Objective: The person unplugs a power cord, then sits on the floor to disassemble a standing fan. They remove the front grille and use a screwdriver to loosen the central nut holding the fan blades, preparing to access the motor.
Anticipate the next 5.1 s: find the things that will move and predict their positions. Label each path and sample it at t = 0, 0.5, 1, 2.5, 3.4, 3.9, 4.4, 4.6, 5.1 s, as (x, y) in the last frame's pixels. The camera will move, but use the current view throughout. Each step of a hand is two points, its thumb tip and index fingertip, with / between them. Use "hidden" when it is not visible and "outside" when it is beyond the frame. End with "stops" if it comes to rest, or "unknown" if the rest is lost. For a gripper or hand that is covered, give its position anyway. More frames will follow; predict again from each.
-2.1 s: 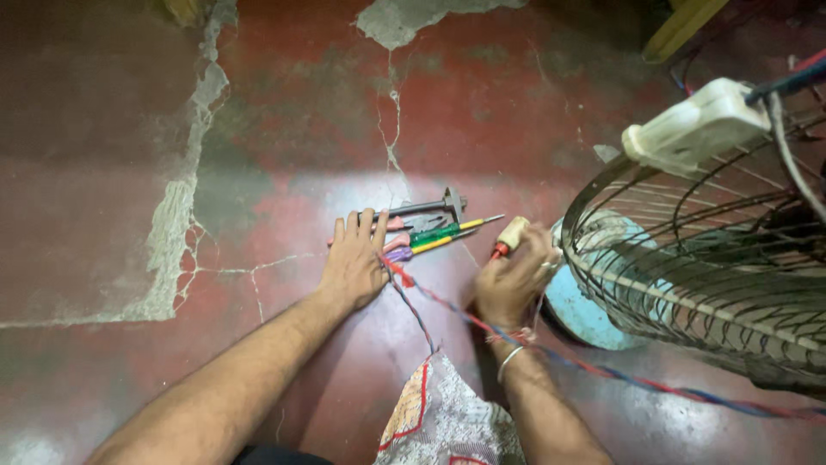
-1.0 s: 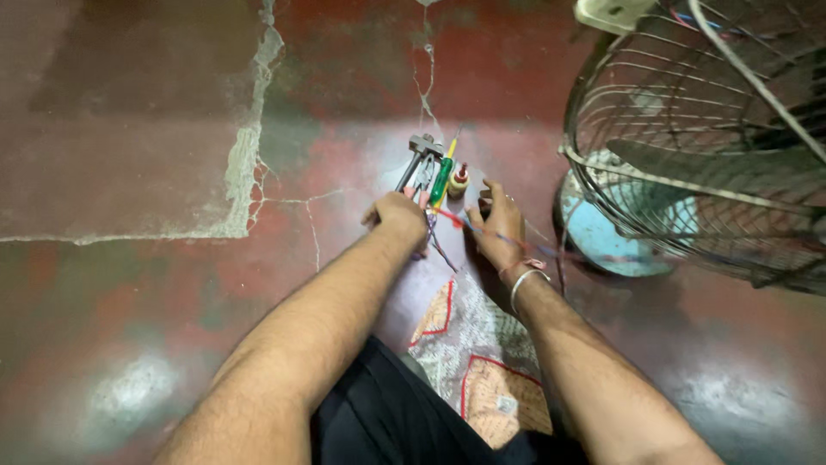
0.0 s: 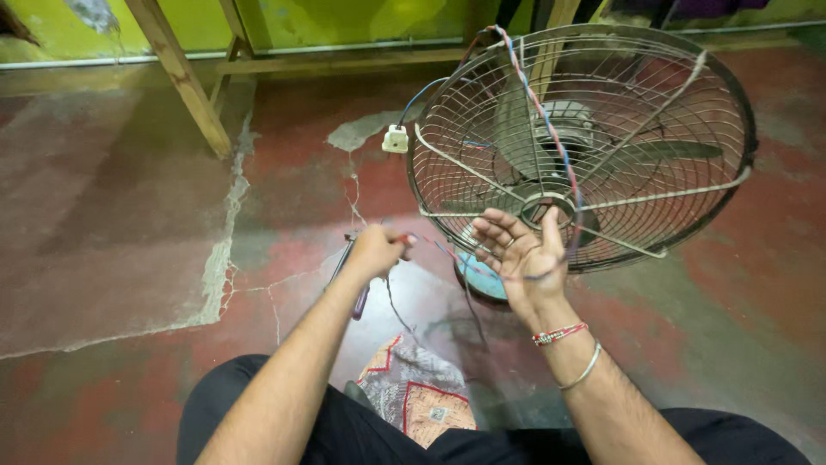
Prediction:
metal table fan with blue base: (561, 181) (561, 181) (561, 181) (561, 181) (590, 185) (589, 166) (660, 182) (660, 182) (611, 149)
red and blue twisted power cord with white plug: (542, 274) (463, 214) (414, 212) (457, 248) stops
left hand: (412, 239)/(412, 243) (392, 216)/(387, 221) (381, 248)/(379, 234) (493, 316)/(489, 272) (486, 269)/(480, 263) (481, 293)/(486, 256) (492, 221)/(464, 211) (507, 205)/(466, 179) (513, 185)/(490, 164)
right hand: (557, 208)/(488, 214) (520, 120)/(498, 117) (441, 226)/(434, 224) (514, 303)/(541, 295) (517, 283)/(543, 276) (527, 306)/(566, 278) (650, 281)/(666, 272) (674, 263)/(690, 268) (667, 250)/(679, 247)

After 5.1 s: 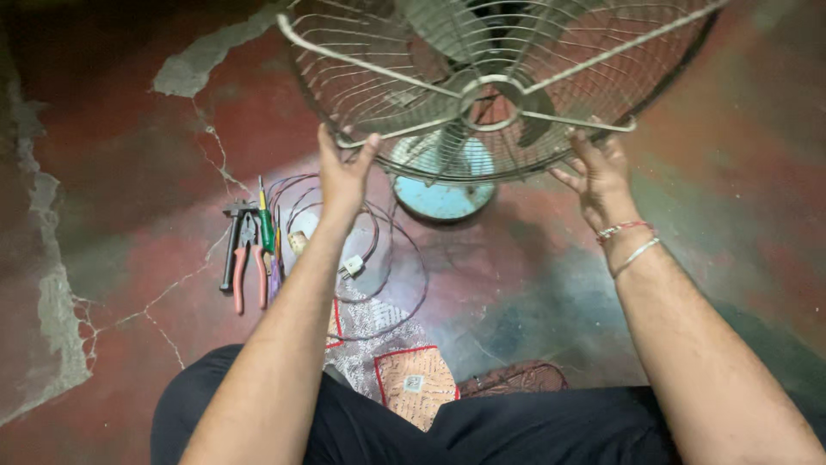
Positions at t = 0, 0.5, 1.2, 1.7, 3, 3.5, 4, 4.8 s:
metal table fan with blue base: (488, 88) (497, 42) (523, 63) stops
left hand: (377, 138)/(335, 115) (387, 112)/(351, 83) (393, 174)/(359, 135) (385, 232)/(372, 223) (509, 83)/(516, 50) (595, 10)/outside (560, 191)/(548, 185) (584, 210)/(581, 186)
right hand: (579, 135)/(586, 119) (582, 134)/(592, 123) (541, 157)/(567, 146) (487, 206)/(505, 185) (613, 117)/(625, 110) (702, 71)/(720, 57) (580, 199)/(572, 194) (593, 186)/(569, 199)

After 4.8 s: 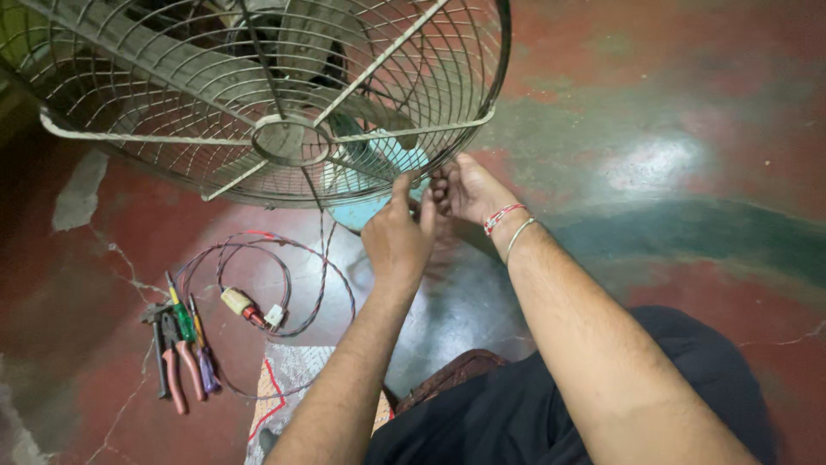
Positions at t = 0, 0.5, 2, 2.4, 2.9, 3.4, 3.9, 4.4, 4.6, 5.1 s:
left hand: (428, 194)/(412, 173) (430, 203)/(418, 176) (227, 227)/(245, 216) (203, 222)/(233, 211) (198, 216)/(238, 214) (208, 237)/(243, 213) (210, 225)/(225, 220) (19, 249)/(7, 240) outside outside
right hand: (451, 148)/(434, 173) (462, 140)/(458, 166) (285, 281)/(271, 261) (238, 275)/(223, 268) (228, 257)/(187, 236) (242, 255)/(184, 229) (227, 262)/(171, 229) (76, 239)/outside outside outside

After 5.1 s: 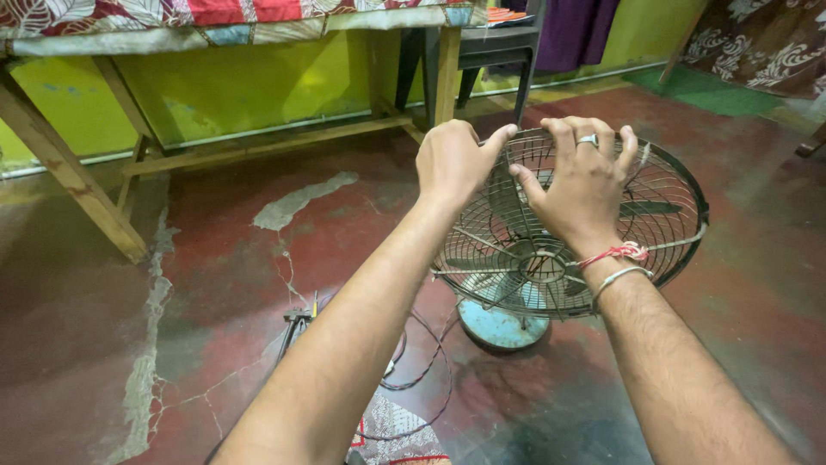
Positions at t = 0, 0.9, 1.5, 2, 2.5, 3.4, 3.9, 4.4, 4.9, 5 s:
left hand: (509, 132)/(473, 152) (468, 135)/(464, 135) (541, 185)/(548, 129) (555, 226)/(568, 168) (553, 227)/(565, 169) (550, 232)/(565, 174) (548, 237)/(563, 177) stops
right hand: (513, 169)/(549, 122) (519, 173)/(559, 130) (685, 214)/(699, 193) (662, 217)/(657, 229) (675, 222)/(656, 226) (670, 245)/(660, 236) (670, 251)/(670, 252) (675, 253)/(675, 258) (689, 247)/(667, 250) (680, 250)/(664, 247)

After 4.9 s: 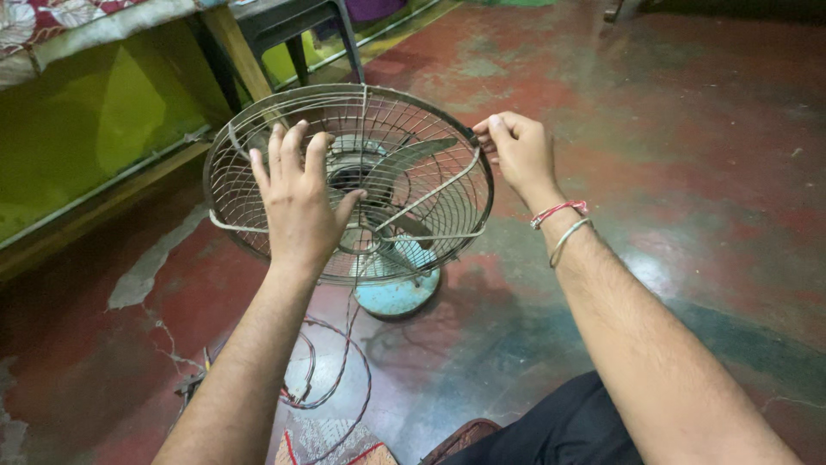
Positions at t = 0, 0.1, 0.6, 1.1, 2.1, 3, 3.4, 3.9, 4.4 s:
green and yellow screwdriver: (200, 371) (200, 371) (200, 371) (200, 371) (200, 371) (189, 357) (190, 346) (261, 304) (452, 238)
left hand: (360, 196)/(326, 136) (360, 197)/(326, 136) (359, 195)/(324, 134) (359, 195)/(323, 138) (228, 358)/(219, 349) (243, 359)/(241, 361) (269, 348)/(261, 339) (332, 310)/(333, 283) (391, 174)/(369, 106)
right hand: (493, 122)/(479, 134) (488, 128)/(476, 133) (482, 147)/(477, 139) (485, 136)/(484, 140) (295, 349)/(292, 339) (263, 365)/(255, 351) (257, 335)/(257, 315) (338, 277)/(347, 242) (465, 229)/(474, 195)

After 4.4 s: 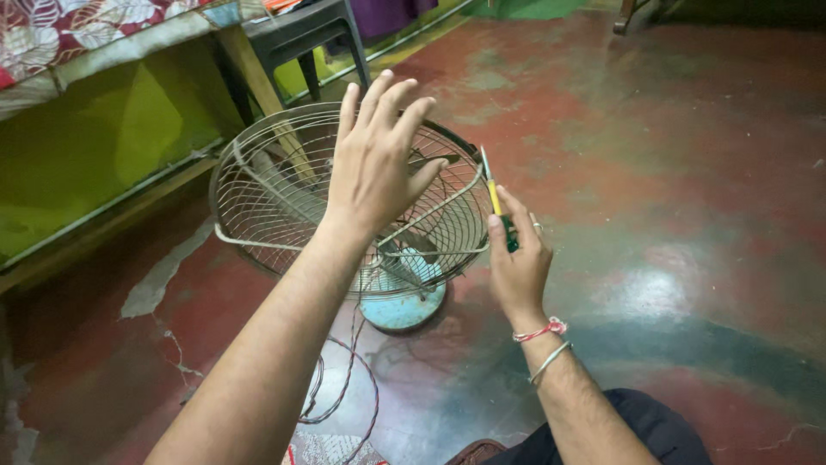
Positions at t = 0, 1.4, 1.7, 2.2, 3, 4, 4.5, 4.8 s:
green and yellow screwdriver: (498, 209) (499, 223) (487, 223) (494, 217) (508, 195) (521, 166) (500, 176) (493, 164)
left hand: (439, 164)/(427, 107) (456, 158)/(442, 103) (455, 159)/(442, 105) (453, 156)/(442, 105) (445, 157)/(437, 107) (447, 167)/(434, 116) (469, 160)/(449, 139) (475, 156)/(449, 137)
right hand: (498, 213)/(506, 185) (488, 228)/(503, 199) (474, 229)/(494, 203) (488, 224)/(501, 197) (506, 214)/(511, 182) (528, 178)/(517, 163) (491, 187)/(494, 184) (474, 170)/(472, 173)

